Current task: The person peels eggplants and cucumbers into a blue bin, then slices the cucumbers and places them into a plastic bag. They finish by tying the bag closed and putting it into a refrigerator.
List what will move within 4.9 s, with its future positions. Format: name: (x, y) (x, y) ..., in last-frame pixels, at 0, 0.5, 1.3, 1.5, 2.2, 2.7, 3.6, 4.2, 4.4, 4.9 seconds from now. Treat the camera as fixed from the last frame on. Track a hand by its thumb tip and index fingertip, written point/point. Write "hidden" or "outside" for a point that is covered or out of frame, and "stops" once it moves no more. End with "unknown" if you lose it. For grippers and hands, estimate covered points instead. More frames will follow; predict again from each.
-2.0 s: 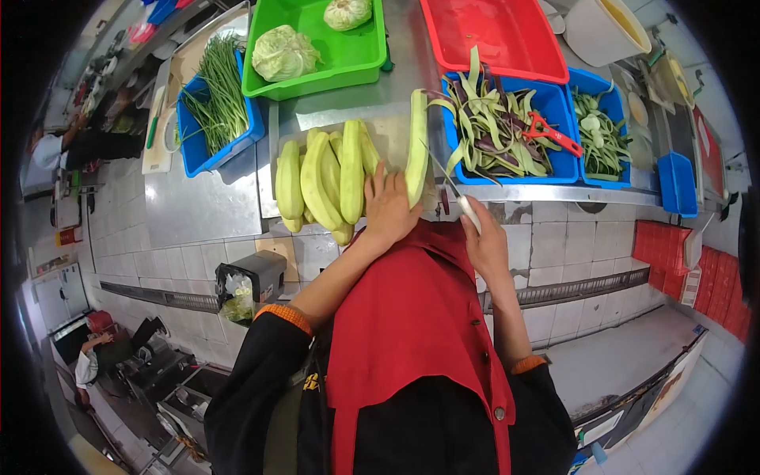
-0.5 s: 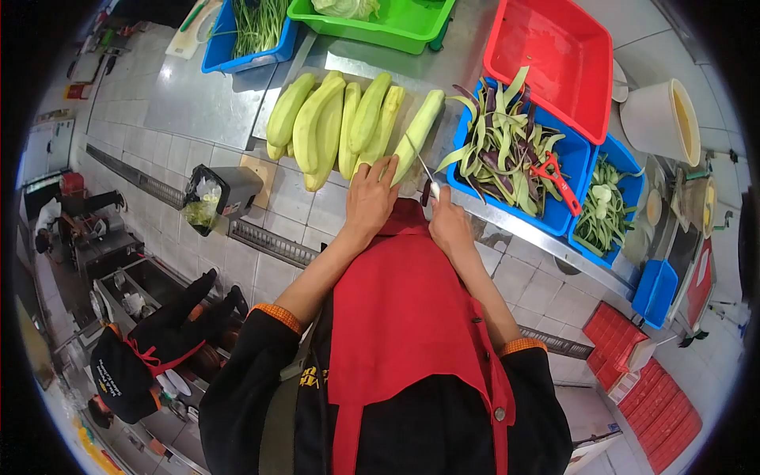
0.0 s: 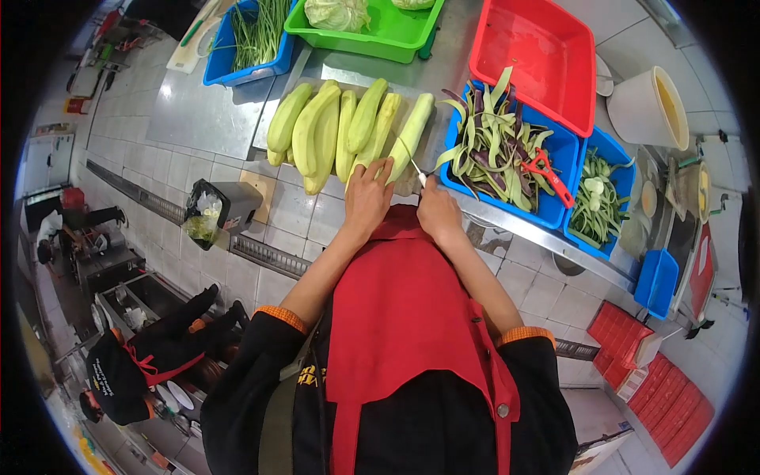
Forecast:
white-handled knife: (416, 167) (465, 231) (445, 105) stops
pale peeled eggplant: (408, 137) (382, 164) (382, 164) (382, 164) (382, 164) (382, 164) (373, 176) (400, 180) (400, 177) (275, 246)
long curved peeled eggplant: (305, 131) (305, 131) (305, 131) (305, 121) (324, 119) (341, 169) (358, 167) (387, 173) (389, 181) (254, 239)
short peeled eggplant: (366, 115) (366, 115) (366, 115) (366, 115) (379, 102) (374, 88) (350, 151) (371, 150) (376, 150) (172, 236)
left hand: (391, 186)/(389, 160) (334, 173)/(329, 162) (284, 135)/(278, 121) (296, 140)/(285, 127) (309, 144)/(289, 102) (341, 193)/(350, 177) (358, 189)/(366, 163) (389, 195)/(385, 156) (394, 204)/(381, 162) (257, 242)/(262, 221)
right hand: (423, 195)/(430, 188) (461, 238)/(467, 219) (358, 105)/(383, 90) (375, 108)/(407, 92) (414, 122)/(421, 126) (403, 116)/(436, 105) (373, 177)/(390, 158) (399, 197)/(408, 168) (399, 203)/(406, 170) (273, 245)/(260, 212)

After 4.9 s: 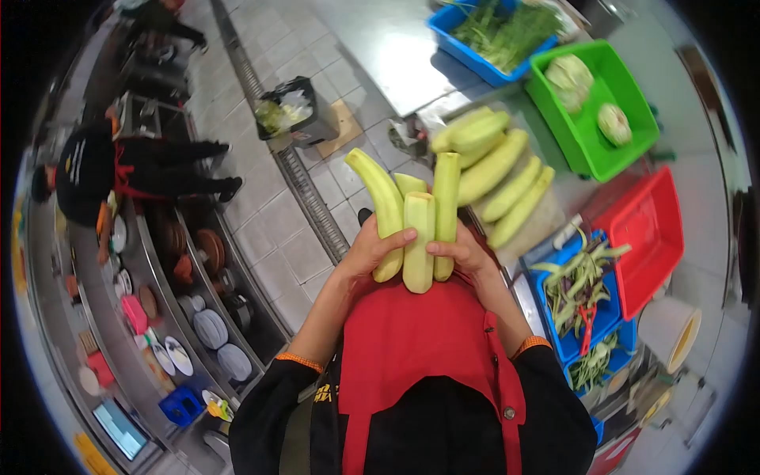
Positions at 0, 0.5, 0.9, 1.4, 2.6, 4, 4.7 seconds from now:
pale peeled eggplant: (418, 241) (233, 202) (183, 148) (137, 150) (134, 44) hidden hidden
long curved peeled eggplant: (387, 209) (215, 203) (172, 161) (133, 161) (133, 36) (50, 176) hidden
short peeled eggplant: (446, 208) (209, 173) (154, 142) (117, 159) hidden hidden hidden
left hand: (416, 231)/(415, 205) (222, 202)/(229, 192) (163, 152)/(164, 154) (116, 158)/(117, 166) (148, 87)/(147, 94) (154, 95)/(162, 95) (183, 64)/(192, 62)
right hand: (427, 245)/(418, 195) (220, 214)/(226, 165) (174, 149)/(184, 152) (141, 149)/(146, 163) (135, 31)/(130, 43) (47, 177)/(48, 184) (52, 124)/(48, 130)

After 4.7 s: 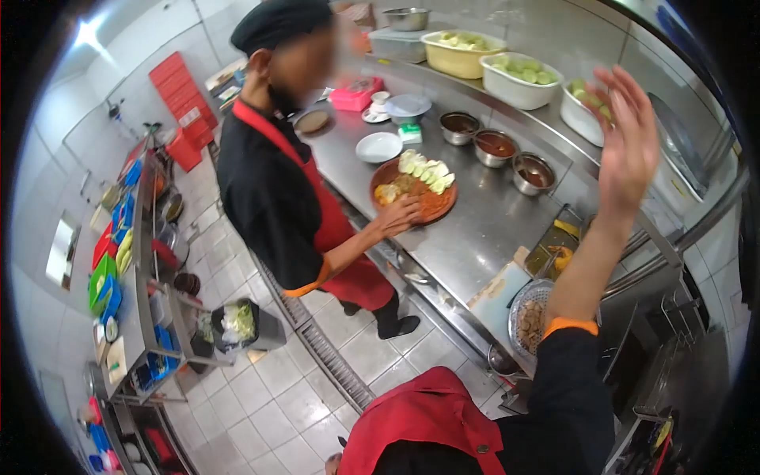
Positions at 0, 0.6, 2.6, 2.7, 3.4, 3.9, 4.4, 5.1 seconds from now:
left hand: (344, 413)/(341, 416) (291, 423)/(292, 423) (200, 263)/(204, 265) (183, 263)/(187, 265) (124, 250)/(117, 252) (130, 244)/(126, 254) stops
right hand: (620, 98)/(615, 69) (333, 375)/(337, 357) (220, 207)/(225, 207) (187, 211)/(190, 211) (124, 243)/(121, 244) (122, 252)/(117, 253) (119, 236)/(119, 238) (132, 234)/(134, 234)

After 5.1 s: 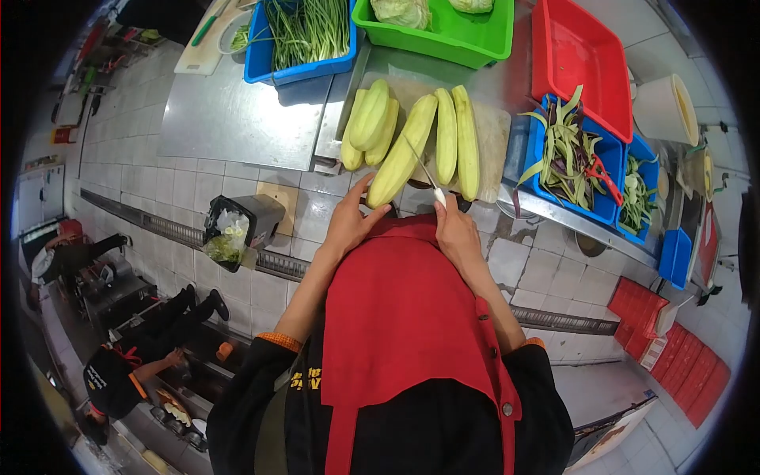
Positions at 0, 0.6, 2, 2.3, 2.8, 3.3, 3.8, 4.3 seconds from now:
white-handled knife: (430, 179) (426, 171) (495, 152) (495, 152) (495, 152) hidden hidden hidden
large thick peeled eggplant: (404, 151) (406, 145) (408, 99) stops
left hand: (388, 207)/(372, 173) (398, 194)/(387, 157) (411, 150)/(413, 126) (342, 167)/(342, 164) (285, 196)/(284, 193) (206, 205)/(207, 203) (191, 200)/(194, 199) (177, 186)/(179, 184)
right hand: (438, 204)/(446, 206) (433, 194)/(443, 195) (490, 194)/(499, 182) (472, 220)/(475, 208) (431, 27)/(429, 23) outside outside outside

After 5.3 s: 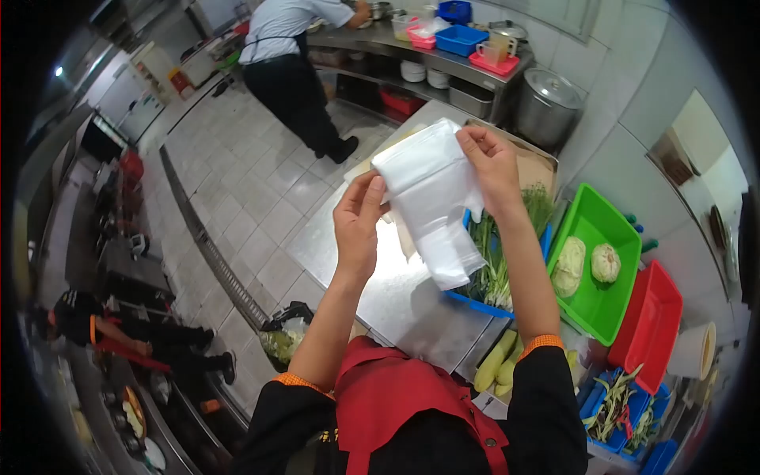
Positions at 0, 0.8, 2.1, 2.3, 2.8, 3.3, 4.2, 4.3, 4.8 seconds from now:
clear plastic bag: (430, 196) (272, 286) (329, 454) (326, 451) (421, 357) (459, 374) (445, 178) (464, 189) (380, 310)
stack of clear plastic bags: (427, 196) (276, 282) (326, 443) (314, 443) (302, 432) (221, 375) (502, 133) (507, 157) (500, 182)
left hand: (380, 181)/(386, 173) (254, 293)/(249, 285) (303, 467)/(304, 462) (303, 464)/(302, 458) (258, 462)/(258, 458) (195, 410)/(196, 409) (317, 364)/(306, 336) (317, 368)/(308, 343) (355, 390)/(317, 352)
right hand: (461, 132)/(456, 131) (276, 276)/(277, 265) (353, 411)/(348, 416) (368, 407)/(358, 408) (486, 305)/(468, 304) (467, 350)/(470, 330) (520, 154)/(531, 163) (529, 162)/(541, 178) (477, 292)/(457, 291)

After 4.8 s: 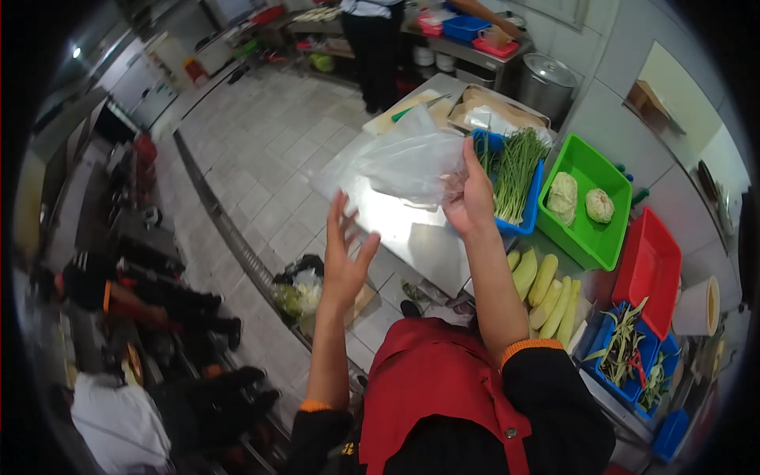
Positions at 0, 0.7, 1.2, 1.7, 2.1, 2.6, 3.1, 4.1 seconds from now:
bunch of peeled eggplants: (521, 271) (521, 271) (521, 271) (521, 271) (521, 271) (511, 269) (492, 340) (462, 259)
clear plastic bag: (398, 164) (315, 349) (304, 374) (311, 386) (340, 375) (370, 355) (387, 356) (466, 278)
left hand: (374, 233)/(343, 199) (304, 372)/(267, 350) (272, 401)/(270, 391) (278, 409)/(277, 402) (312, 395)/(306, 375) (374, 380)/(358, 352) (396, 379)/(370, 343) (444, 347)/(425, 301)
right hand: (472, 144)/(457, 148) (348, 295)/(345, 286) (338, 358)/(335, 347) (343, 363)/(339, 353) (446, 330)/(464, 316) (488, 287)/(509, 260) (524, 356)/(507, 321) (450, 271)/(479, 245)

